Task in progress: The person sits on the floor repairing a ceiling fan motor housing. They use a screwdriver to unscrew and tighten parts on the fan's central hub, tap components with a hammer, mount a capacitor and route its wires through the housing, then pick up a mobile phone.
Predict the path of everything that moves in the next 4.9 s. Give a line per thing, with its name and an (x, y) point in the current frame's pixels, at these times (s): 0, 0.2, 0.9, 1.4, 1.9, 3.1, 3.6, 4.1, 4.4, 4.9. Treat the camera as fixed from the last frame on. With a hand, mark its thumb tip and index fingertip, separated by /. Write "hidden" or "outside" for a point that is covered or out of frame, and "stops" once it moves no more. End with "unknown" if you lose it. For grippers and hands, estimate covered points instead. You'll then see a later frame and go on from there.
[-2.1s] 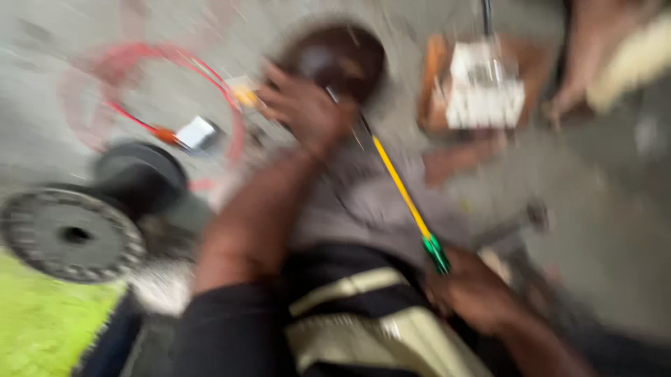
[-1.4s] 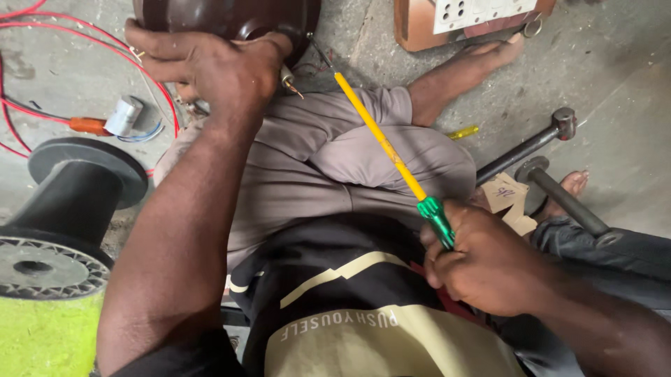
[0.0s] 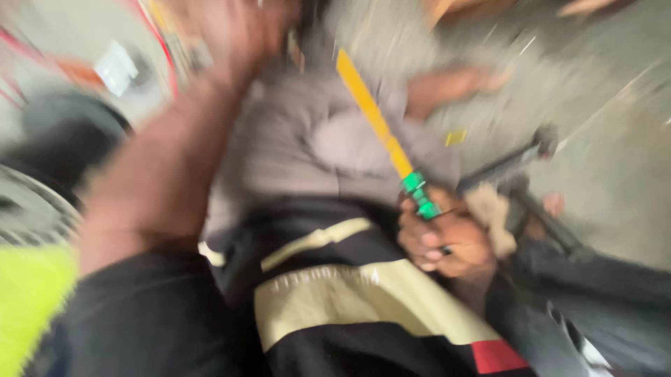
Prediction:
brown ceiling fan motor housing: (299, 15) outside outside outside outside outside outside outside outside outside
long yellow screwdriver with green handle: (382, 128) (369, 132) outside outside outside stops
metal hammer with red-marked head: (503, 164) (503, 164) (503, 164) (503, 164) (503, 164) (484, 167) (508, 142) outside outside outside
left hand: (277, 18)/outside outside outside/(190, 6) outside outside outside outside outside outside outside
right hand: (423, 227)/(408, 209) (384, 207)/(375, 187) (387, 27)/(397, 27) outside outside (515, 124)/(515, 158) (576, 106)/(574, 101) outside outside outside

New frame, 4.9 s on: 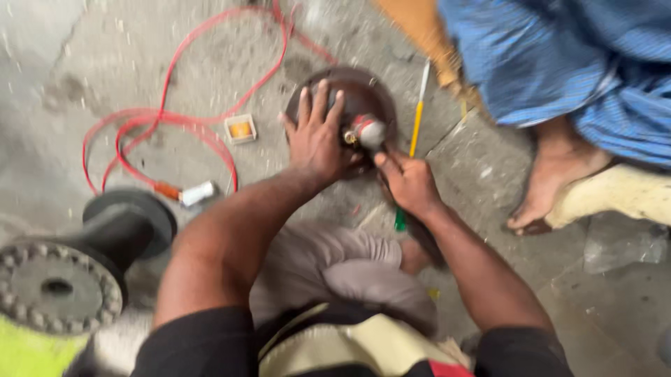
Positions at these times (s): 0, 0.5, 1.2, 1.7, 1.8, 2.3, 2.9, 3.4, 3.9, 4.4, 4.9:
brown ceiling fan motor housing: (342, 120) (342, 121) (342, 123) (344, 122) (344, 124) (345, 123) (345, 123) (365, 143) (394, 168) (407, 183) (407, 191)
metal hammer with red-marked head: (401, 188) (415, 204) (403, 183) (426, 211) (432, 202) (425, 181) (461, 266) (451, 252) stops
left hand: (355, 163)/(341, 97) (351, 165)/(331, 87) (345, 173)/(341, 96) (350, 167)/(347, 87) (347, 168)/(351, 94) (345, 167)/(351, 93) (349, 83)/(319, 47) (378, 136)/(337, 104) (391, 188)/(367, 165) (405, 204)/(388, 179) (400, 210)/(387, 189)
right hand: (387, 159)/(383, 156) (399, 158)/(388, 166) (397, 154)/(385, 164) (411, 158)/(401, 162) (421, 155)/(409, 165) (419, 156)/(405, 164) (445, 210)/(458, 201) (389, 190)/(413, 175) (400, 223)/(407, 220) (412, 217)/(412, 219) (429, 211)/(404, 211)

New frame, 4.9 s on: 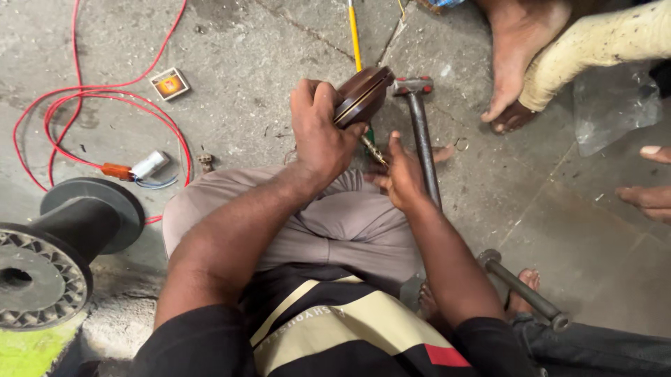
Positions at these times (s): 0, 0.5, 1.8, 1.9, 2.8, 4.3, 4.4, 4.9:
brown ceiling fan motor housing: (360, 101) (359, 100) (292, 96) (291, 96) (310, 94) (323, 94) stops
long yellow screwdriver with green handle: (358, 59) (358, 59) (391, 95) (416, 124) (409, 206) (382, 221) stops
left hand: (360, 126)/(336, 102) (363, 130)/(337, 102) (266, 78)/(235, 80) (269, 76)/(237, 66) (302, 82)/(273, 51) (323, 93)/(298, 48) (324, 95)/(300, 51) (321, 96)/(292, 50)
right hand: (393, 122)/(372, 134) (366, 130)/(371, 138) (400, 143)/(411, 132) (442, 174)/(464, 145) (470, 264)/(465, 249) (415, 304)/(412, 278) (414, 305)/(414, 298) (414, 316)/(411, 312)

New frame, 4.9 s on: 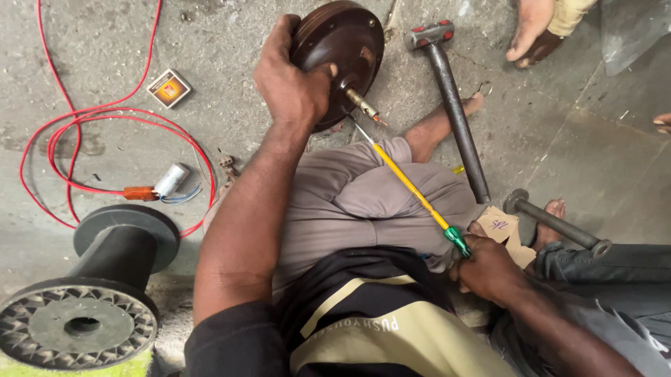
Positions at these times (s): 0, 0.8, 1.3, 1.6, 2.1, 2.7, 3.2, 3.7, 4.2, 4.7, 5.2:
brown ceiling fan motor housing: (334, 63) (316, 68) (322, 86) (325, 90) (328, 92) (328, 91) (281, 60) (285, 63) stops
long yellow screwdriver with green handle: (411, 188) (396, 199) (396, 200) (402, 198) (405, 195) (404, 189) (427, 161) (423, 180) (412, 185) (407, 177) (412, 177)
left hand: (332, 65)/(292, 17) (326, 89)/(235, 57) (324, 101)/(261, 87) (325, 100)/(290, 85) (327, 96)/(294, 89) (328, 92)/(304, 93) (294, 43)/(266, 77) (307, 56)/(226, 80) (312, 68)/(214, 98) stops
right hand: (459, 270)/(455, 267) (428, 283)/(434, 275) (451, 293)/(441, 280) (456, 304)/(453, 287) (474, 301)/(453, 284) (470, 303)/(449, 283) (455, 247)/(450, 234) (473, 239)/(471, 215) (462, 236)/(454, 218) (461, 231)/(452, 214) (466, 229)/(456, 212)

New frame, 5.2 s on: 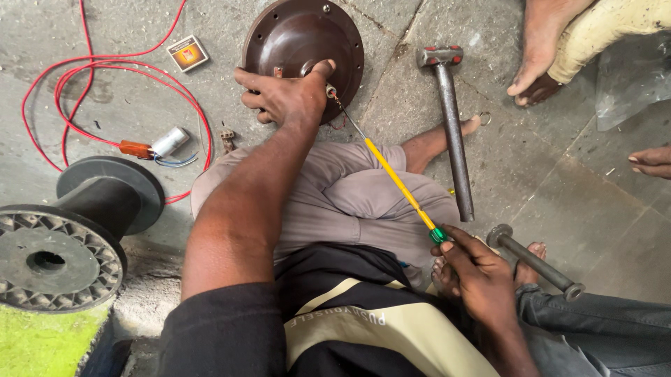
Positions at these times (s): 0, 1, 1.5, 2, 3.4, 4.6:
brown ceiling fan motor housing: (304, 61) (310, 65) (311, 68) (313, 71) (299, 84) (298, 90)
long yellow screwdriver with green handle: (404, 188) (414, 189) (416, 189) (407, 193) (392, 198) (398, 195)
left hand: (328, 66)/(231, 74) (335, 83)/(236, 83) (336, 83)/(237, 84) (340, 88)/(242, 84) (320, 102)/(223, 94) (318, 98)/(221, 97)
right hand: (448, 246)/(441, 229) (453, 246)/(457, 223) (455, 244)/(458, 222) (435, 272)/(434, 251) (440, 303)/(422, 281) (454, 299)/(431, 279)

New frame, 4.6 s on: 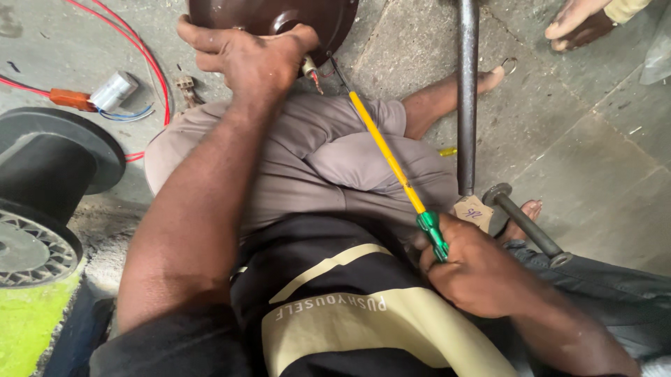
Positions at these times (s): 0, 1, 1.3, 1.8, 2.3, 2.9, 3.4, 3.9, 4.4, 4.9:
brown ceiling fan motor housing: (275, 16) (294, 34) (298, 35) outside outside outside outside outside (286, 5) (266, 7)
long yellow screwdriver with green handle: (391, 159) (382, 167) (382, 159) (414, 119) (416, 145) (412, 146) (414, 145) (419, 128) (401, 149) (389, 156)
left hand: (300, 27)/(173, 23) (292, 37)/(169, 33) (293, 54)/(185, 62) outside outside/(199, 7) outside/(181, 22) outside/(183, 24) (308, 5)/(197, 39) (318, 41)/(204, 51) (293, 42)/(195, 67)
right hand: (436, 277)/(415, 255) (426, 286)/(408, 264) (429, 280)/(404, 246) (423, 214)/(428, 198) (451, 215)/(459, 188) (447, 216)/(454, 189) (452, 214)/(458, 189) (462, 193)/(477, 160) (435, 257)/(427, 243) (429, 274)/(413, 256)

